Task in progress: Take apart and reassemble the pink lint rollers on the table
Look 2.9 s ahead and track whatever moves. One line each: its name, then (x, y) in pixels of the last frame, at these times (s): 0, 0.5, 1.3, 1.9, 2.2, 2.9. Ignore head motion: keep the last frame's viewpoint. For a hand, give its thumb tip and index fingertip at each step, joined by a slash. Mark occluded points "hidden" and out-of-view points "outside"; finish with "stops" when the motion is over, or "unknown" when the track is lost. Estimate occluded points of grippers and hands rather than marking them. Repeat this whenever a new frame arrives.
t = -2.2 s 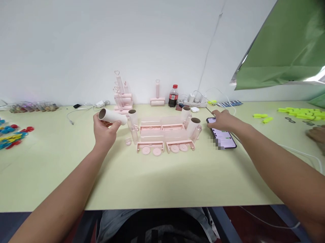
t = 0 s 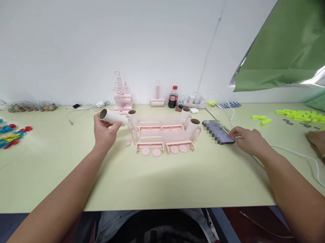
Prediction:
white charging cable: (274, 146) (264, 143) (266, 144) stops
right hand: (239, 142)/(231, 137) (226, 140)/(217, 134) (231, 139)/(223, 133) stops

